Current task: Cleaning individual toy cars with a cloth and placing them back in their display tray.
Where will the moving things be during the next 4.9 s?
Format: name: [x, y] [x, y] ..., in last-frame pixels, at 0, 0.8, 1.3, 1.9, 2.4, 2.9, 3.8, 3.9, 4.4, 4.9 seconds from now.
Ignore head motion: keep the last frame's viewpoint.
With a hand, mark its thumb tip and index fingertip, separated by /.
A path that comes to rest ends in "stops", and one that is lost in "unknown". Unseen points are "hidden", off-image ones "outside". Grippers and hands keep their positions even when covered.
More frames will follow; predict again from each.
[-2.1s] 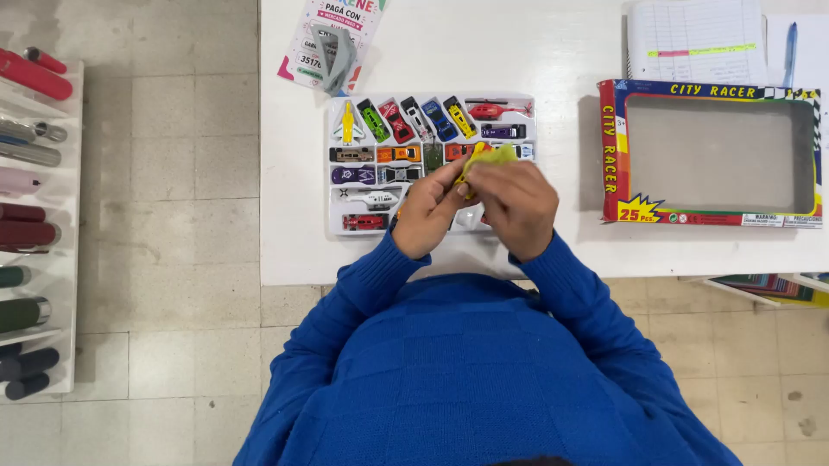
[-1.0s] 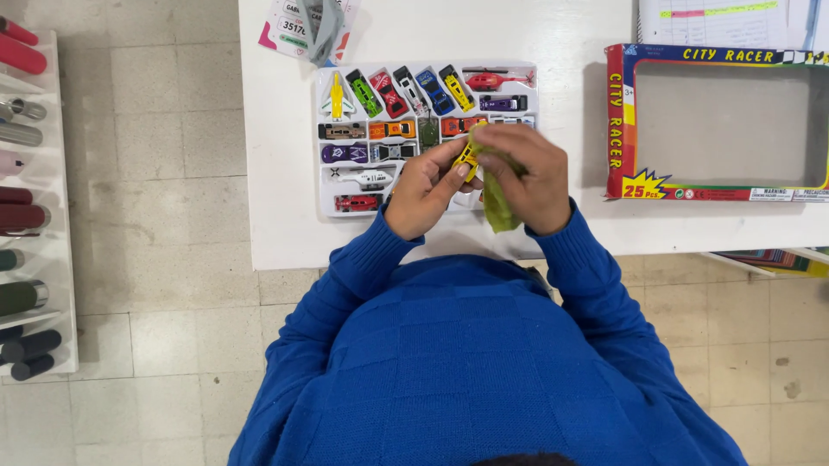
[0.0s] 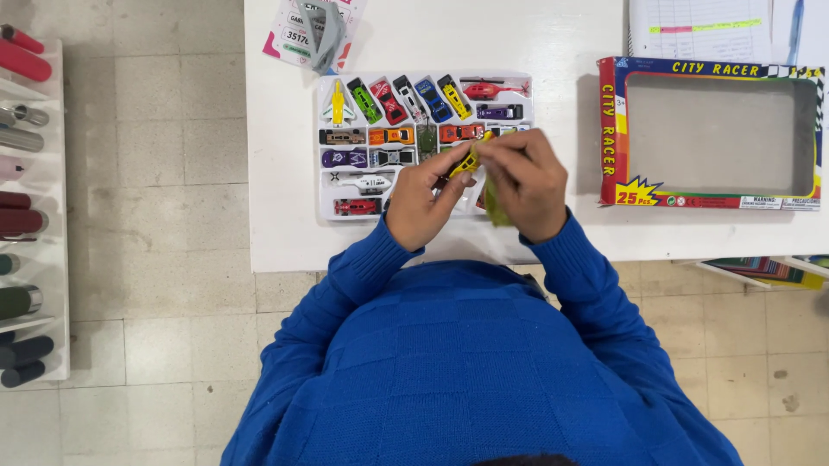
yellow toy car with red markings: [468, 160] [462, 156] [470, 157] [472, 157] [476, 166] [479, 157] [451, 146] [451, 147] [443, 138] [443, 132]
green cleaning cloth: [496, 198] [498, 199] [492, 177] [500, 175] [522, 185] [501, 147] [494, 157] [493, 158] [491, 161] [501, 169]
left hand: [466, 174]/[471, 140] [460, 166]/[458, 128] [451, 156]/[458, 144] [451, 158]/[461, 163] [456, 168]/[465, 170] [472, 177]/[471, 151] [444, 160]/[441, 148] [446, 160]/[440, 147] [441, 151]/[435, 140] [440, 146]/[434, 135]
right hand: [485, 155]/[480, 145] [492, 146]/[479, 138] [483, 159]/[491, 138] [494, 154]/[491, 149] [528, 136]/[525, 130] [488, 161]/[481, 151] [470, 169]/[471, 162] [470, 168]/[472, 166] [468, 184]/[462, 177] [475, 161]/[468, 161]

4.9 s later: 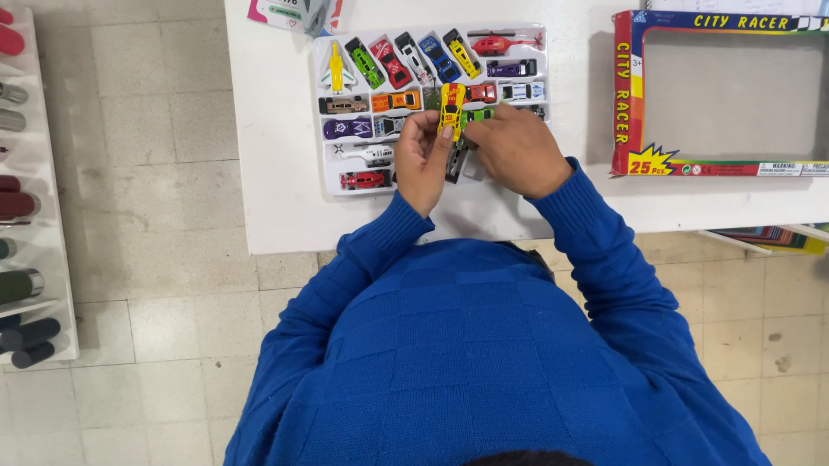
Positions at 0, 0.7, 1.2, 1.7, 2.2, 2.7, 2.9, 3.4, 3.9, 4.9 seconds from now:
yellow toy car with red markings: [451, 113] [448, 111] [449, 113] [441, 109] [447, 114] [497, 142] [502, 160] [497, 160] [497, 148] [510, 155]
green cleaning cloth: [513, 151] [530, 163] [512, 132] [536, 168] [497, 174] [525, 173] [524, 177] [518, 177] [517, 155] [513, 209]
left hand: [448, 127]/[441, 115] [443, 129]/[439, 114] [443, 129]/[437, 116] [438, 130]/[431, 114] [440, 133]/[433, 117] [490, 163]/[484, 142] [488, 178]/[486, 159] [483, 167]/[484, 159] [489, 171]/[494, 165] [479, 155]/[480, 141]
right hand: [484, 142]/[476, 142] [516, 128]/[506, 121] [481, 153]/[476, 149] [475, 168]/[469, 167] [480, 188]/[483, 180] [513, 147]/[512, 118] [512, 155]/[510, 137] [506, 142]/[509, 139] [501, 149]/[505, 144] [489, 191]/[486, 168]

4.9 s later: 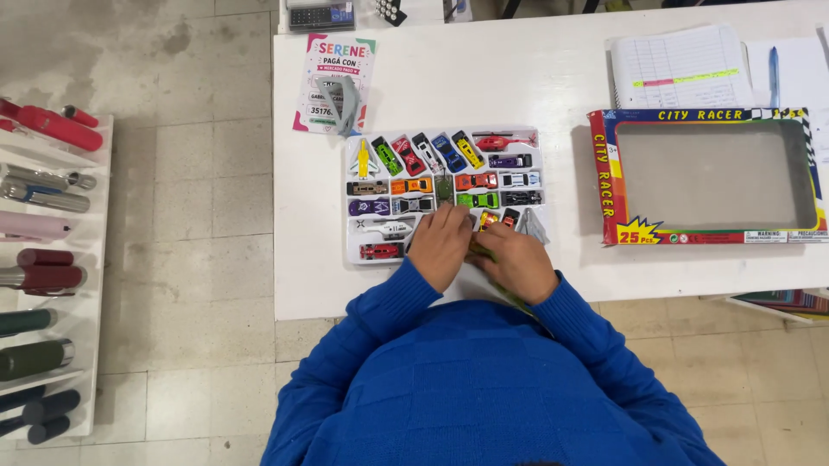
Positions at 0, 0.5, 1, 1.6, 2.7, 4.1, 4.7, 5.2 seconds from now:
grey and black toy race car: [471, 221] [471, 230] [454, 245] [457, 227] [458, 219] [459, 226] [477, 204] [499, 155]
green cleaning cloth: [499, 276] [510, 294] [514, 296] [465, 230] [478, 251] [485, 275] [479, 253] [479, 207]
left hand: [466, 229]/[467, 217] [466, 243]/[464, 243] [441, 227]/[448, 227] [446, 219]/[455, 222] [458, 223]/[459, 217] [442, 225]/[453, 210] [461, 207]/[474, 187] [481, 149]/[510, 134]
right hand: [476, 260]/[473, 240] [475, 256]/[470, 248] [482, 259]/[476, 251] [465, 234]/[460, 231] [476, 225]/[467, 218] [469, 243]/[459, 238] [477, 234]/[470, 232] [490, 172]/[487, 180]

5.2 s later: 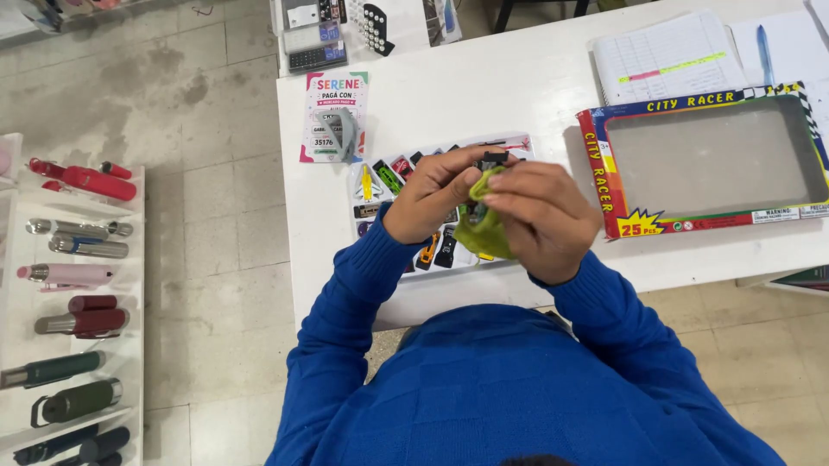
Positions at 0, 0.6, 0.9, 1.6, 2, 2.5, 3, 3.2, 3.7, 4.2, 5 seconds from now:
grey and black toy race car: [484, 183] [481, 170] [490, 190] [469, 157] [486, 167] [495, 181] [496, 181] [484, 162] [488, 158] stops
green cleaning cloth: [482, 227] [485, 232] [488, 234] [497, 251] [495, 231] [498, 240] [516, 229] [501, 230] [504, 205] [475, 230] [510, 212]
left hand: [477, 171]/[503, 152] [472, 170]/[493, 143] [496, 189]/[512, 157] [463, 161]/[476, 128] [482, 170]/[496, 142] [489, 182]/[503, 152] [489, 168]/[511, 142] [475, 155]/[493, 123] [480, 155]/[526, 131] [467, 143]/[510, 141] [499, 167]/[502, 141]
right hand: [486, 193]/[486, 200] [491, 190]/[486, 195] [496, 193]/[489, 197] [493, 222]/[495, 213] [497, 197]/[499, 202] [499, 195]/[501, 199] [530, 171]/[536, 171] [498, 188]/[508, 188] [481, 195]/[491, 182] [464, 194]/[464, 203] [523, 173]/[530, 161]

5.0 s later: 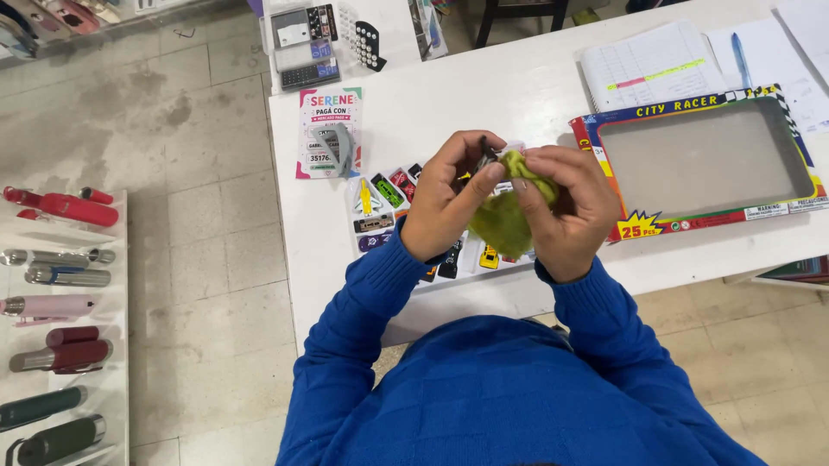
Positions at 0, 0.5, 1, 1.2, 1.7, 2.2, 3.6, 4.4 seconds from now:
grey and black toy race car: [484, 158] [487, 177] [493, 185] [480, 196] [473, 197] [470, 180] [481, 161] [470, 180]
green cleaning cloth: [508, 214] [506, 225] [522, 246] [526, 251] [519, 251] [488, 258] [482, 217] [487, 219]
left hand: [496, 169]/[499, 143] [491, 185]/[499, 136] [488, 190]/[501, 175] [478, 196]/[493, 183] [477, 205]/[489, 188] [473, 189]/[469, 142] [469, 178]/[487, 161] [473, 198]/[484, 159]
right hand: [521, 174]/[528, 162] [501, 167]/[500, 165] [502, 182]/[502, 177] [497, 196]/[495, 185] [495, 193]/[499, 177] [476, 200]/[483, 187] [488, 183]/[482, 181] [494, 171]/[483, 169]

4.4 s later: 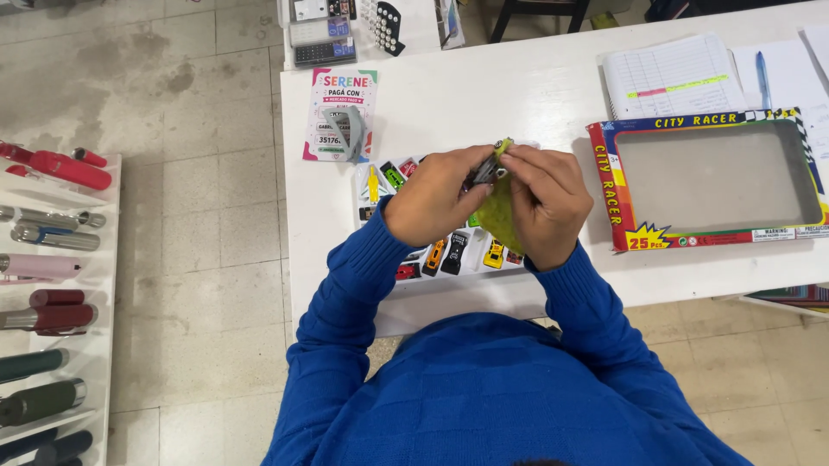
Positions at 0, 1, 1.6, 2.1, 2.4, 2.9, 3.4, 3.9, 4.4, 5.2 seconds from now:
grey and black toy race car: [484, 170] [489, 179] [478, 171] [474, 175] [507, 160] [493, 163] [495, 170] [504, 192] [508, 191] [470, 178]
green cleaning cloth: [500, 211] [536, 205] [531, 245] [496, 242] [513, 220] [529, 233] [482, 242] [502, 237] [504, 239] [511, 218]
left hand: [486, 188]/[501, 149] [476, 194]/[484, 168] [475, 177]/[480, 159] [489, 185]/[487, 164] [517, 174]/[507, 136] [494, 162]/[505, 122] [490, 171]/[510, 136] [503, 189]/[521, 158] [511, 188]/[525, 158] [514, 187]/[517, 157]
right hand: [512, 162]/[501, 159] [555, 155]/[548, 153] [524, 203]/[533, 183] [489, 225]/[496, 177] [519, 182]/[524, 165] [519, 188]/[539, 188] [493, 212]/[491, 210] [509, 188]/[518, 196] [515, 188]/[521, 185] [509, 207]/[549, 132]

